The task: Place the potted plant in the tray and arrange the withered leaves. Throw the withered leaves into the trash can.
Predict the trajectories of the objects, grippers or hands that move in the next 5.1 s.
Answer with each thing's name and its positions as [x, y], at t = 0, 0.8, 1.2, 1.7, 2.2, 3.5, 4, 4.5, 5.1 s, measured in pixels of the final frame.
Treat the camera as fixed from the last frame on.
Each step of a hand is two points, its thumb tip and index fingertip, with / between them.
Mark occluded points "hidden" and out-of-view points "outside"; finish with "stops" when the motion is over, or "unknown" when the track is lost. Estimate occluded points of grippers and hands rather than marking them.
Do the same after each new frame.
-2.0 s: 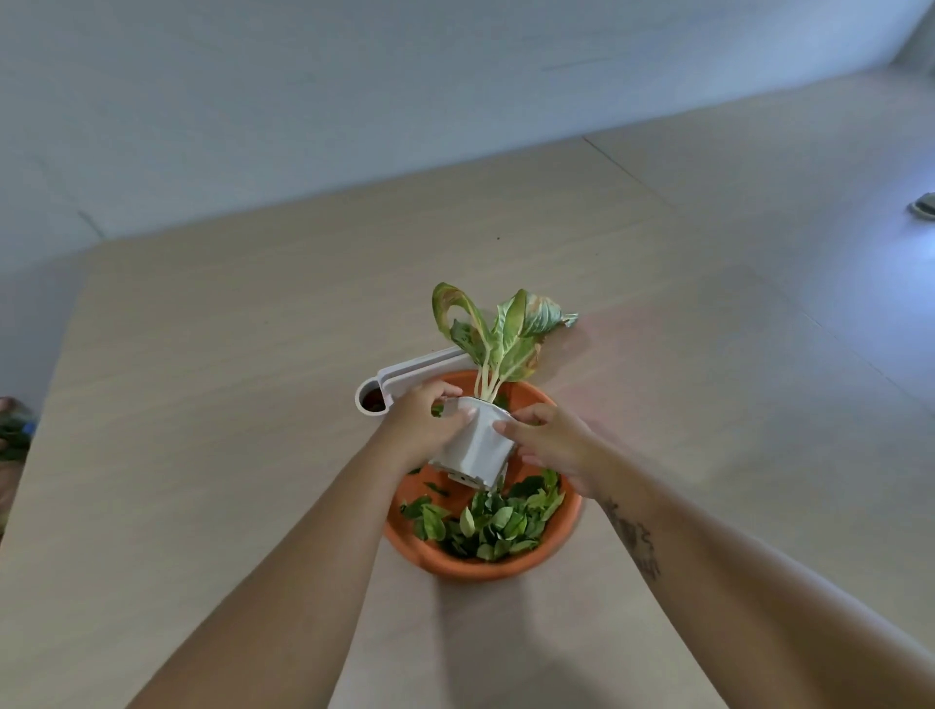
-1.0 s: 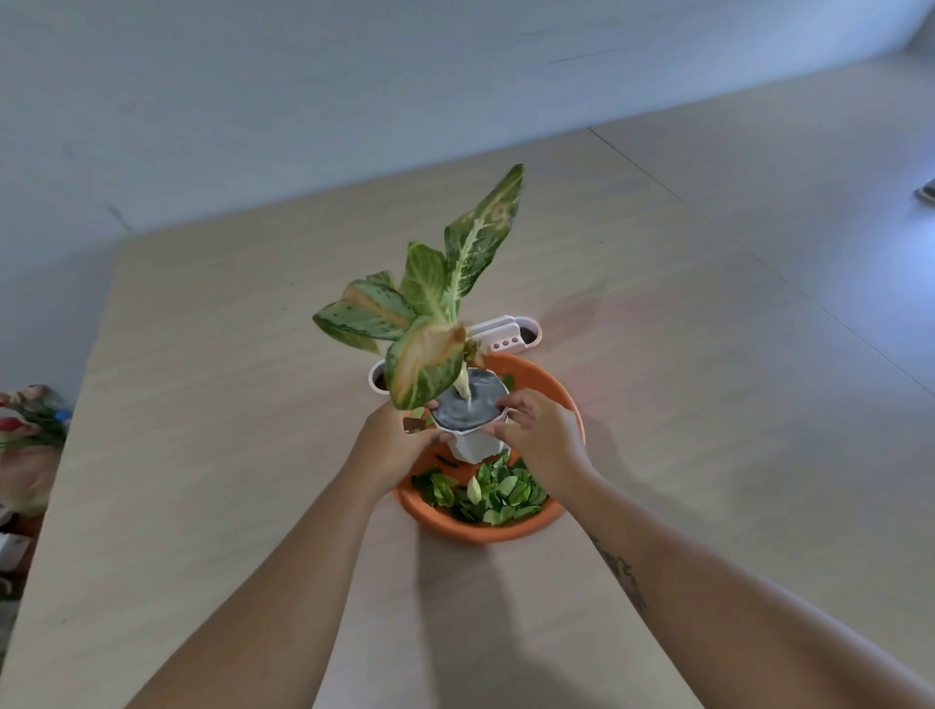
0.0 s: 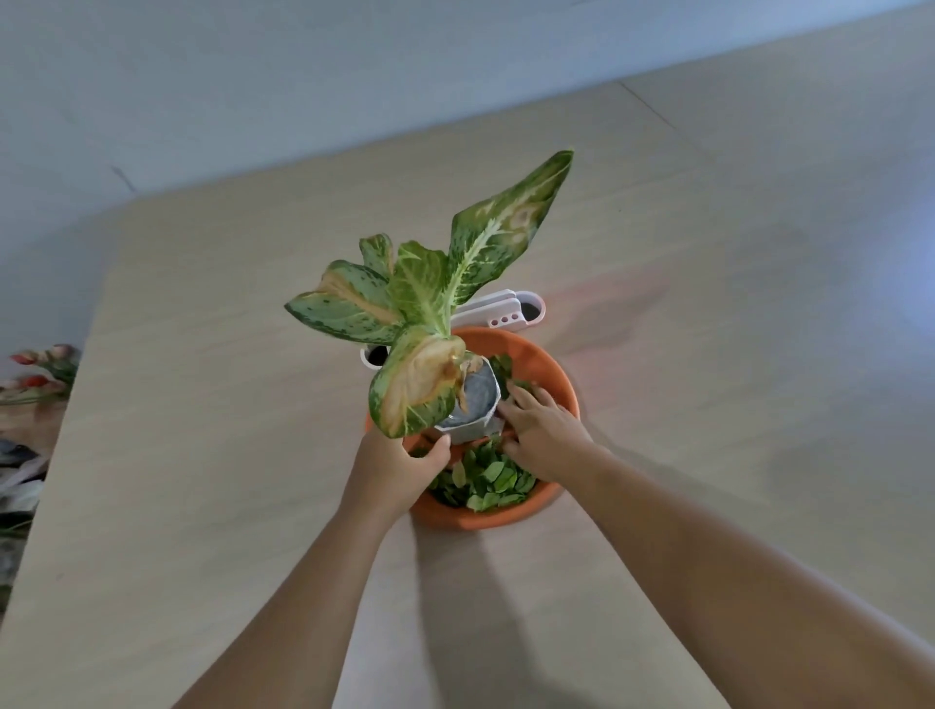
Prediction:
bunch of green leaves: hidden hidden hidden hidden hidden [480, 473] [463, 453] [466, 450] [397, 505]
bunch of green leaves: hidden hidden hidden hidden hidden [508, 454] [524, 431] [531, 423] [455, 486]
left hand: [451, 435]/[431, 402] [499, 480]/[459, 443] [479, 463]/[435, 427] [495, 463]/[464, 454] [490, 485]/[466, 447] [470, 471]/[474, 451] [466, 459]/[459, 451] [468, 460]/[460, 456] [394, 529]/[398, 514]
right hand: [502, 435]/[492, 396] [506, 414]/[489, 394] [515, 404]/[500, 384] [523, 450]/[503, 429] [524, 471]/[494, 428] [531, 459]/[508, 458] [531, 430]/[526, 434] [534, 428]/[532, 424] [456, 487]/[450, 489]

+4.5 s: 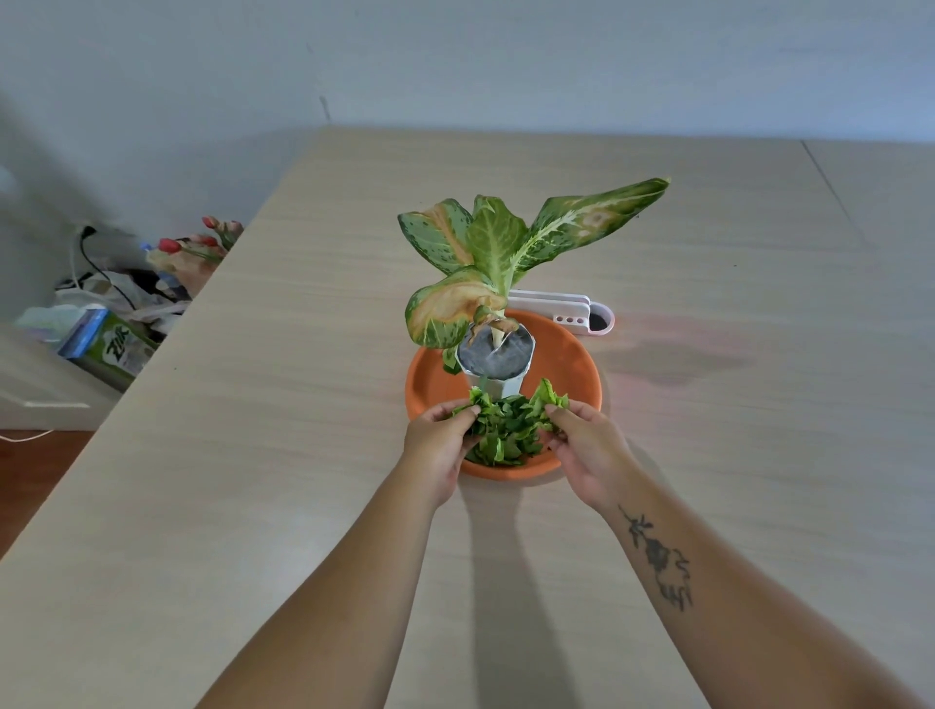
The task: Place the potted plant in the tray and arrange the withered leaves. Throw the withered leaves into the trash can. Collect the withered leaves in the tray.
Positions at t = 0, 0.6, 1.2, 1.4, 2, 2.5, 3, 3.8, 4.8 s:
bunch of green leaves: [484, 408] [408, 419] [2, 589] outside outside outside outside outside hidden
bunch of green leaves: [545, 405] [456, 417] [17, 591] outside outside outside outside outside hidden
left hand: [479, 411]/[475, 405] [397, 428]/[405, 420] outside outside outside outside outside outside [339, 482]/[340, 482]
right hand: [545, 410]/[545, 405] [456, 419]/[450, 416] [24, 589]/[14, 586] outside outside outside outside outside [473, 466]/[463, 462]

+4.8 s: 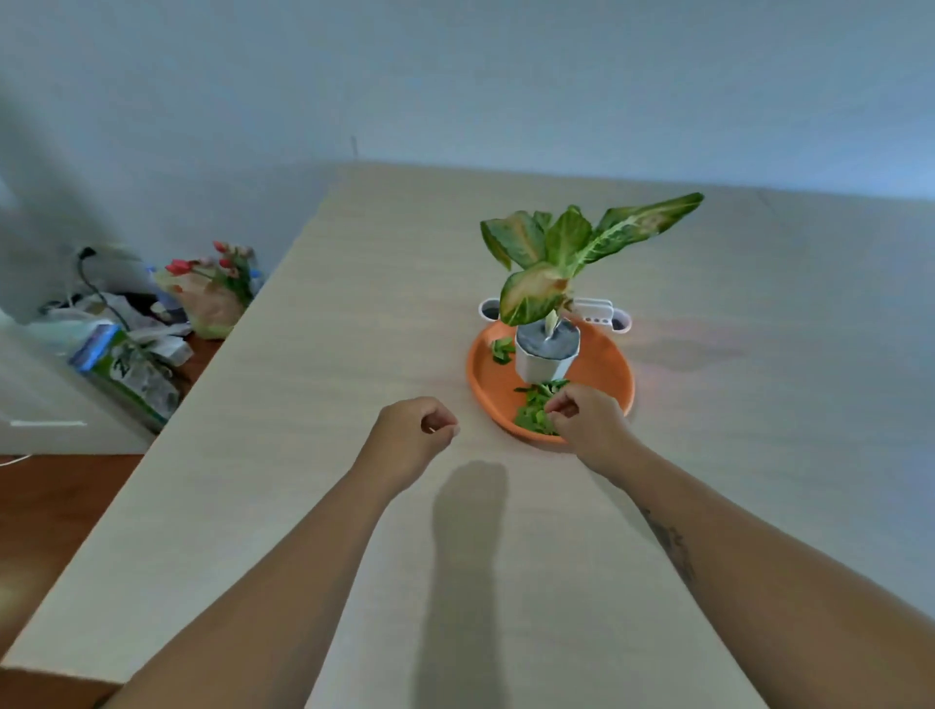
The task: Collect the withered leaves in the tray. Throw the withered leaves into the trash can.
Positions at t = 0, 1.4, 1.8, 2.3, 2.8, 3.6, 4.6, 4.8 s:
small bunch of green leaves: hidden [548, 407] [546, 402] [545, 403] [541, 384] [461, 410] outside outside
small bunch of green leaves: hidden [570, 407] [569, 406] [568, 405] [582, 383] [520, 398] outside outside
left hand: [453, 429]/[453, 430] [539, 413]/[539, 400] [541, 412]/[540, 392] [543, 415]/[541, 392] [538, 391]/[541, 385] [466, 414]/[463, 407] outside outside
right hand: [556, 419]/[548, 416] [577, 418]/[565, 406] [570, 422]/[559, 400] [563, 420]/[554, 389] [581, 394]/[575, 390] [509, 405]/[507, 400] outside outside

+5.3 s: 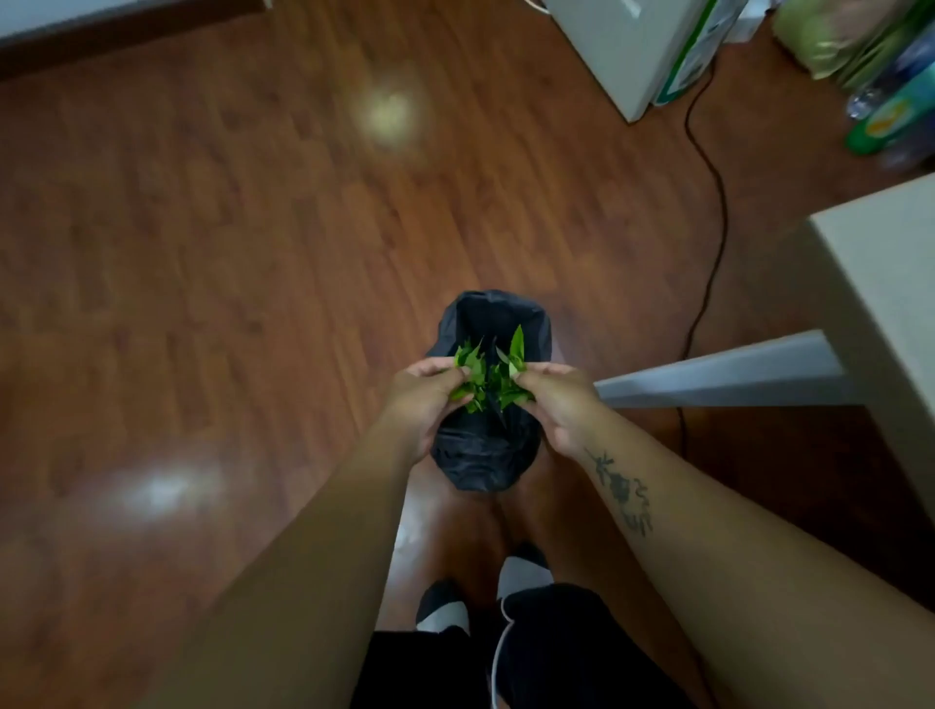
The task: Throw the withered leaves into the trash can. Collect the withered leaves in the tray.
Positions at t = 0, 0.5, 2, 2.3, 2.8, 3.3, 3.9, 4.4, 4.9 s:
left hand: [468, 370]/[470, 368] [447, 351]/[458, 352] unknown
right hand: [513, 376]/[512, 372] [534, 348]/[528, 345] unknown

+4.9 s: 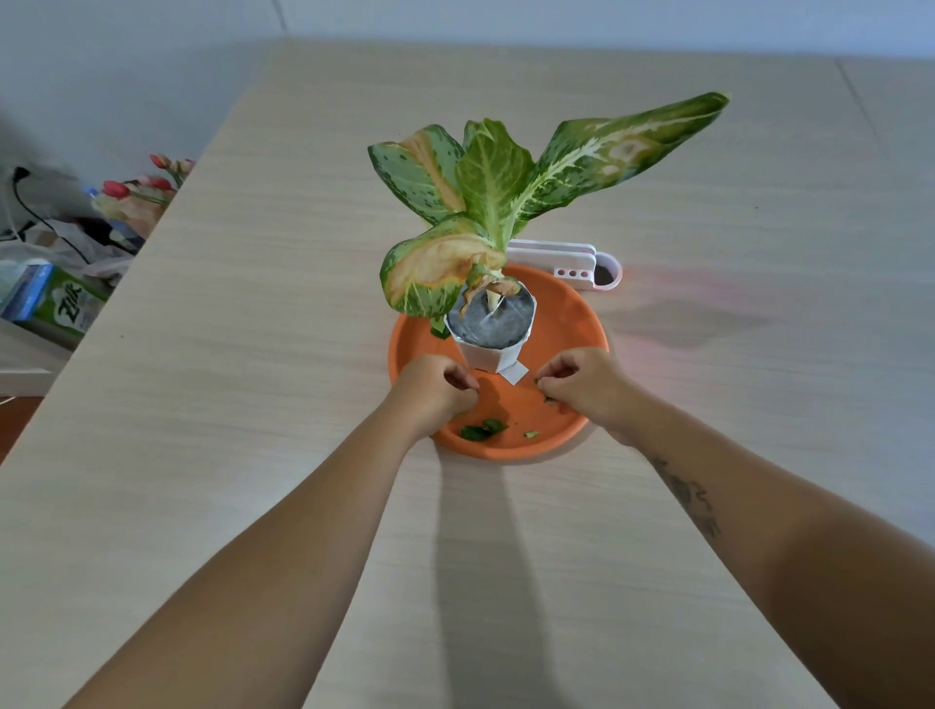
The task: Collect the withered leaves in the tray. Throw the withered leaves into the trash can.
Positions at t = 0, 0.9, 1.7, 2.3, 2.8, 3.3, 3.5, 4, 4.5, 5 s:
pinch of green leaf scraps: [478, 420] [478, 417] [485, 420] [487, 419] [489, 422] [470, 397] [437, 398] [177, 506] outside outside
pinch of green leaf scraps: hidden hidden [523, 410] [524, 404] [519, 429] [542, 392] [519, 394] [255, 478] outside outside
left hand: [476, 393]/[479, 388] [475, 420]/[480, 417] [485, 425]/[483, 413] [486, 424]/[484, 419] [486, 426]/[485, 424] [477, 393]/[473, 397] [445, 387]/[442, 386] [181, 492]/[181, 494] outside outside
right hand: [544, 385]/[537, 384] [510, 422]/[507, 428] [535, 409]/[528, 408] [537, 409]/[535, 413] [527, 421]/[527, 421] [538, 387]/[536, 396] [514, 392]/[510, 396] [254, 472]/[246, 476] outside outside

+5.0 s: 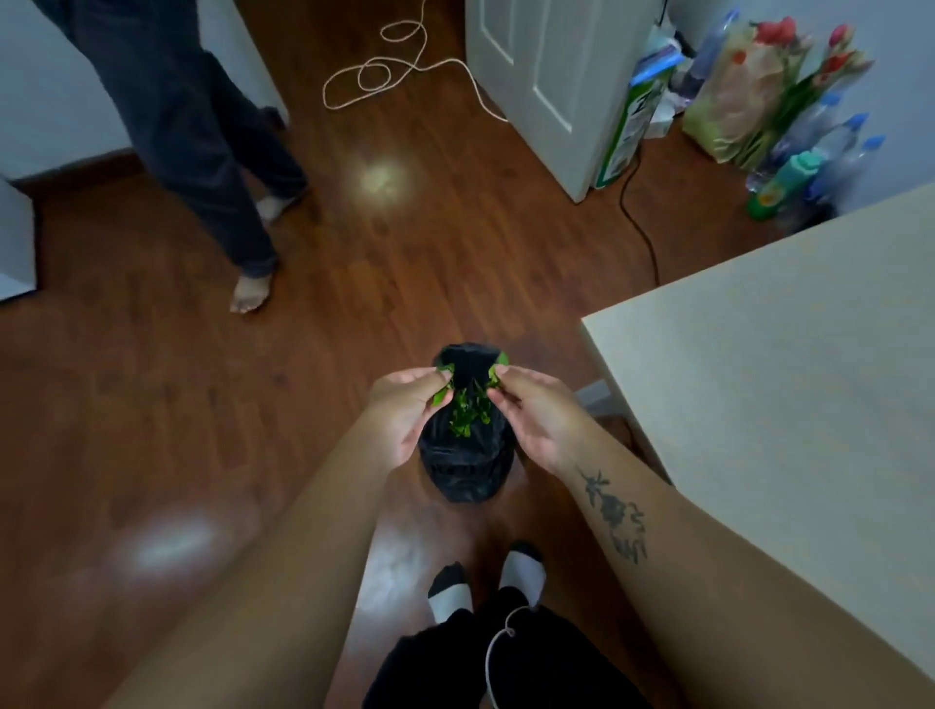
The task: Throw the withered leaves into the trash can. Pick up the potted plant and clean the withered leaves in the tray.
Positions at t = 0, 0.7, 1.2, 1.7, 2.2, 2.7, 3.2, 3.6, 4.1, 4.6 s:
pinch of green leaf scraps: [441, 386] [454, 415] hidden hidden hidden hidden hidden hidden hidden hidden
pinch of green leaf scraps: [498, 370] [487, 393] hidden hidden hidden hidden hidden hidden hidden hidden
left hand: [449, 375]/[450, 375] [452, 402]/[444, 398] [445, 389]/[448, 390] [462, 323]/[461, 331] [868, 415]/[870, 383] outside outside outside outside outside
right hand: [493, 368]/[489, 369] [483, 394]/[485, 396] [495, 384]/[489, 390] [525, 323]/[523, 330] outside outside outside outside outside outside

